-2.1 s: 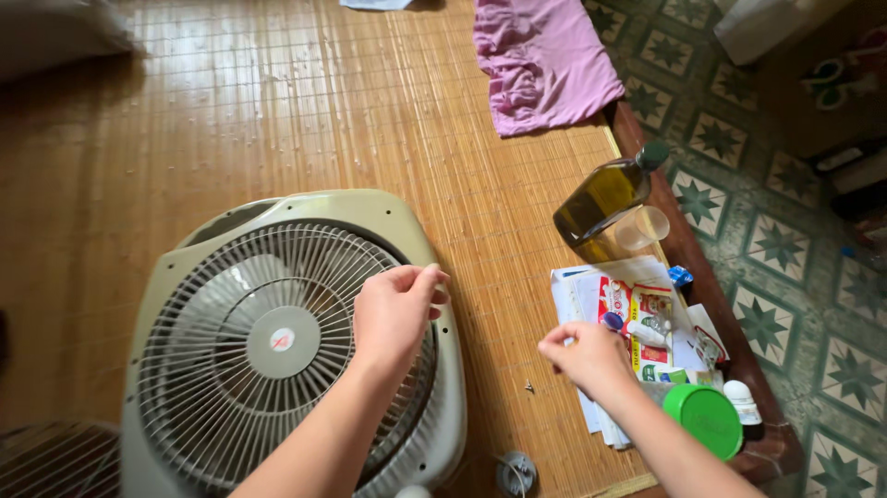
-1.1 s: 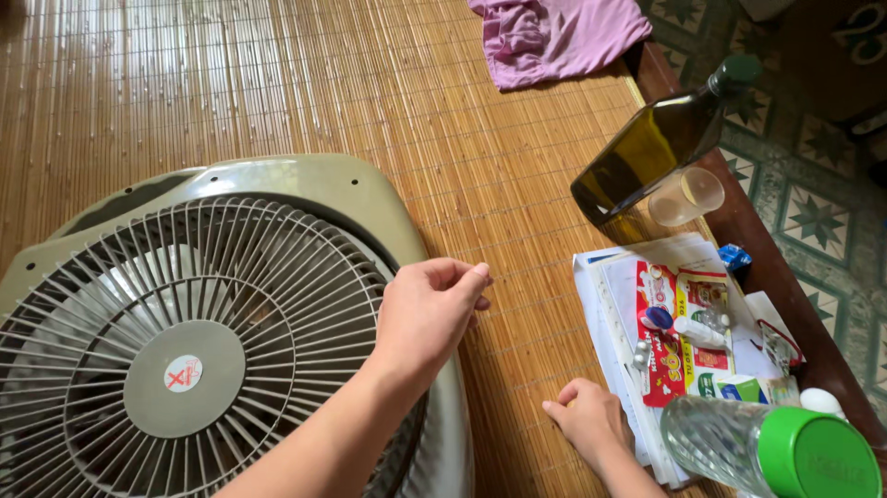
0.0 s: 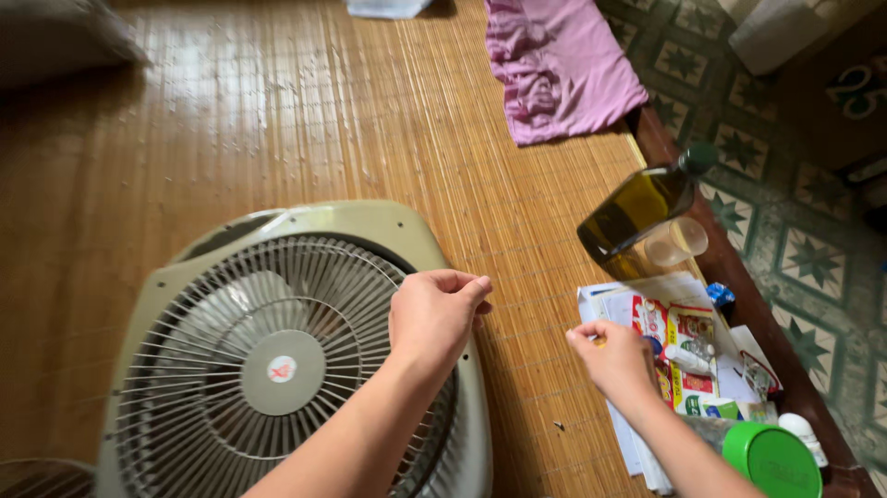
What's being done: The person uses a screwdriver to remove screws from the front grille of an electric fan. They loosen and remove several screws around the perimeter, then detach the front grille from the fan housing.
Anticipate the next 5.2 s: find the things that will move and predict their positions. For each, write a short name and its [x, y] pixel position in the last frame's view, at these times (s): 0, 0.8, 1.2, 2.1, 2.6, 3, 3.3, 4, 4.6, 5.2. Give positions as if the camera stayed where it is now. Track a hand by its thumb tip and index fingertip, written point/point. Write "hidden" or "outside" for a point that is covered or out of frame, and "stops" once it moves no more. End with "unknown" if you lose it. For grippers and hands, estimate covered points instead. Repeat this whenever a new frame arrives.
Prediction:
small screwdriver with yellow-orange handle: [597, 340] [459, 245] [337, 277] [121, 281] [85, 256] [80, 255] [52, 271] [51, 256] [25, 218] [89, 228]
small metal screw: hidden [384, 242] hidden hidden hidden hidden outside outside hidden hidden
left hand: [485, 282]/[483, 293] [355, 215]/[383, 236] [273, 263]/[301, 276] outside/[41, 306] outside outside outside outside outside outside
right hand: [572, 336]/[580, 337] [393, 243]/[412, 241] [274, 291]/[288, 276] [63, 301]/[99, 271] [48, 257]/[105, 238] [80, 247]/[107, 240] [45, 269]/[77, 256] [54, 256]/[78, 239] [31, 234]/[61, 203] [90, 231]/[112, 221]

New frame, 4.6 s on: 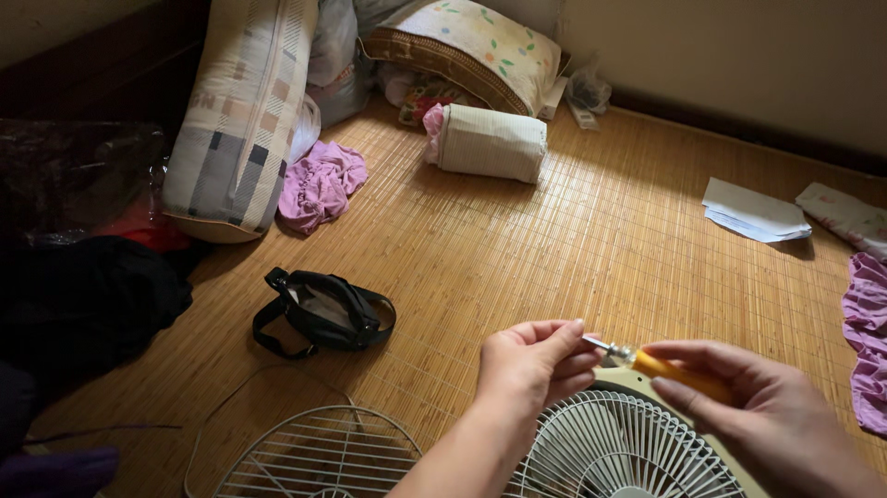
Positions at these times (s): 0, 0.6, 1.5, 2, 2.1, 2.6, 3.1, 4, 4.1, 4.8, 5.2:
small screwdriver with yellow-orange handle: [651, 365] [654, 376] [670, 371] [643, 352] [638, 349] [637, 373] [658, 405] [683, 457] [678, 463] [648, 485] outside
small metal screw: hidden hidden hidden hidden hidden hidden hidden [612, 401] [602, 405] [582, 452] [546, 493]
left hand: [572, 323]/[578, 332] [585, 327]/[588, 335] [589, 331]/[586, 334] [570, 299]/[573, 306] [567, 296]/[574, 307] [577, 314]/[583, 324] [601, 347]/[612, 364] [451, 437]/[462, 448] [471, 477]/[468, 480] outside outside
right hand: [679, 393]/[668, 364] [677, 391]/[659, 374] [681, 382]/[673, 356] [669, 363]/[654, 349] [665, 359]/[644, 343] [664, 387]/[643, 377] [687, 423]/[664, 405] [717, 474]/[693, 457] [708, 478]/[684, 458] outside/[663, 485] outside

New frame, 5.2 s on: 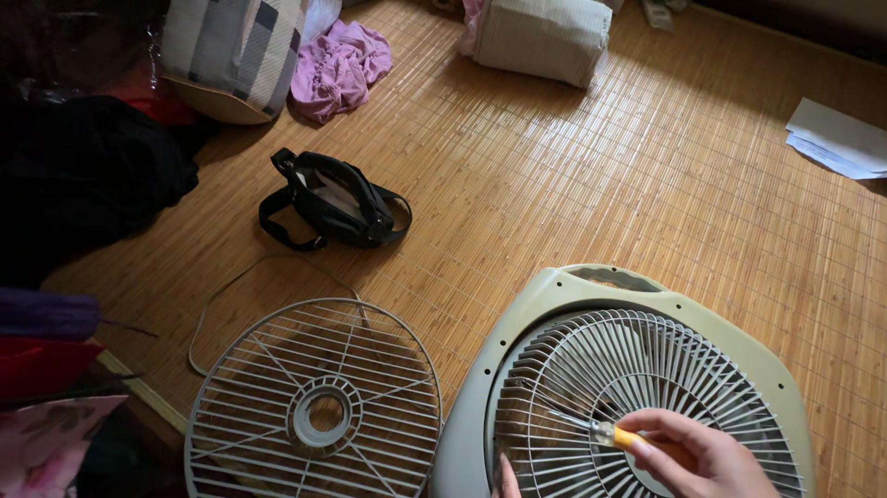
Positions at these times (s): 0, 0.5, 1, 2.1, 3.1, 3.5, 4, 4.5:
small screwdriver with yellow-orange handle: [621, 437] [594, 452] [573, 447] [524, 420] [504, 415] [498, 417] stops
small metal screw: [553, 412] [532, 447] [514, 441] [495, 427] hidden hidden hidden hidden
left hand: [542, 485]/[513, 458] [535, 489]/[509, 460] [531, 490]/[510, 462] [519, 486]/[507, 459] [516, 484]/[512, 458] [522, 488]/[520, 462] [524, 486]/[516, 462] [533, 481]/[519, 457]
right hand: [634, 445]/[625, 428] [613, 467]/[602, 444] [590, 470]/[572, 438] [531, 422]/[530, 415] [507, 415]/[513, 410] [504, 416]/[510, 413] [508, 423]/[511, 413] [500, 429]/[503, 416]

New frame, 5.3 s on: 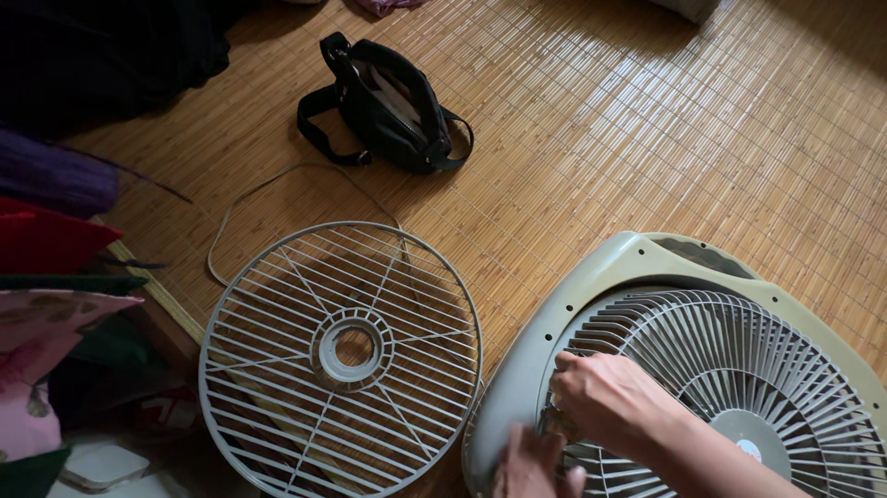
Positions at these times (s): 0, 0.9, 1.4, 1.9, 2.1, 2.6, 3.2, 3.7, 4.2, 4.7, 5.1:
left hand: [582, 466]/[566, 436] [520, 403]/[509, 347] [526, 417]/[504, 347] [520, 417]/[503, 346] [521, 418]/[503, 347] [522, 407]/[504, 351] [517, 394]/[504, 345] stops
right hand: [569, 423]/[574, 406] [550, 404]/[561, 390] [543, 393]/[564, 375] [559, 386]/[556, 371] [558, 385]/[557, 373] [554, 402]/[571, 391] [558, 369]/[581, 373] [557, 388]/[567, 382] [560, 381]/[562, 366] [558, 375]/[585, 380] [562, 374]/[586, 381]

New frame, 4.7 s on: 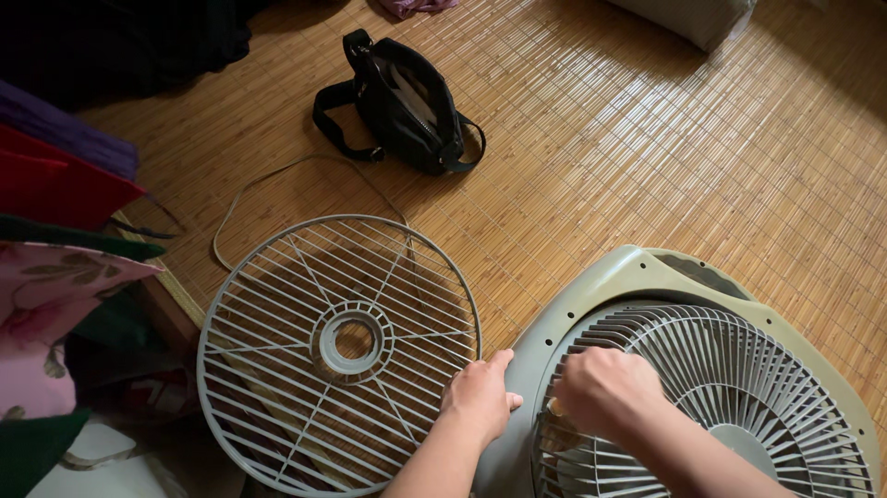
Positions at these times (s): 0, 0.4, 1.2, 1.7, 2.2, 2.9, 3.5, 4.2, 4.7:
left hand: [520, 400]/[507, 355] [517, 401]/[505, 357] [518, 403]/[505, 357] [519, 400]/[510, 358] [546, 449]/[538, 425] [550, 457]/[542, 433] [550, 457]/[546, 433] [553, 457]/[547, 433] [555, 462]/[550, 437]
right hand: [561, 389]/[587, 396] [564, 389]/[588, 398] [560, 392]/[557, 385] [557, 389]/[572, 384] [587, 404]/[577, 395] [565, 416]/[577, 415] [579, 408]/[577, 404] [568, 406]/[578, 405] [562, 393]/[568, 393]

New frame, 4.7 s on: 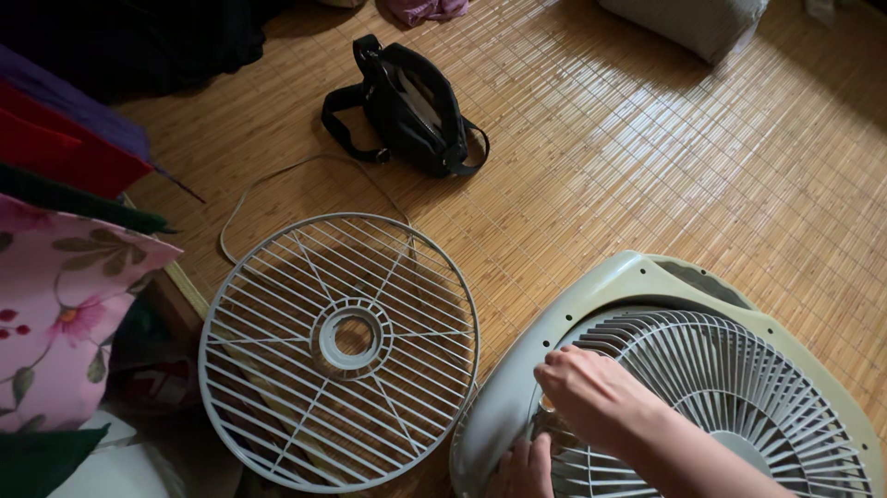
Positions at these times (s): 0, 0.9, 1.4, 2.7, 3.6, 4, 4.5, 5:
small screwdriver with yellow-orange handle: [547, 404] [551, 406] [555, 410] [553, 405] [577, 360] [614, 364] [637, 389] [641, 407]
left hand: [549, 465]/[544, 439] [549, 463]/[545, 436] [546, 448]/[542, 438] [546, 443]/[546, 439] [524, 403]/[522, 410] [511, 412]/[519, 418] [521, 412]/[525, 415] [527, 417]/[526, 413]
right hand: [555, 392]/[561, 391] [550, 393]/[558, 381] [563, 403]/[567, 394] [560, 398]/[568, 394] [591, 359]/[578, 349] [623, 369]/[614, 353] [645, 392]/[636, 376] [654, 410]/[642, 391]

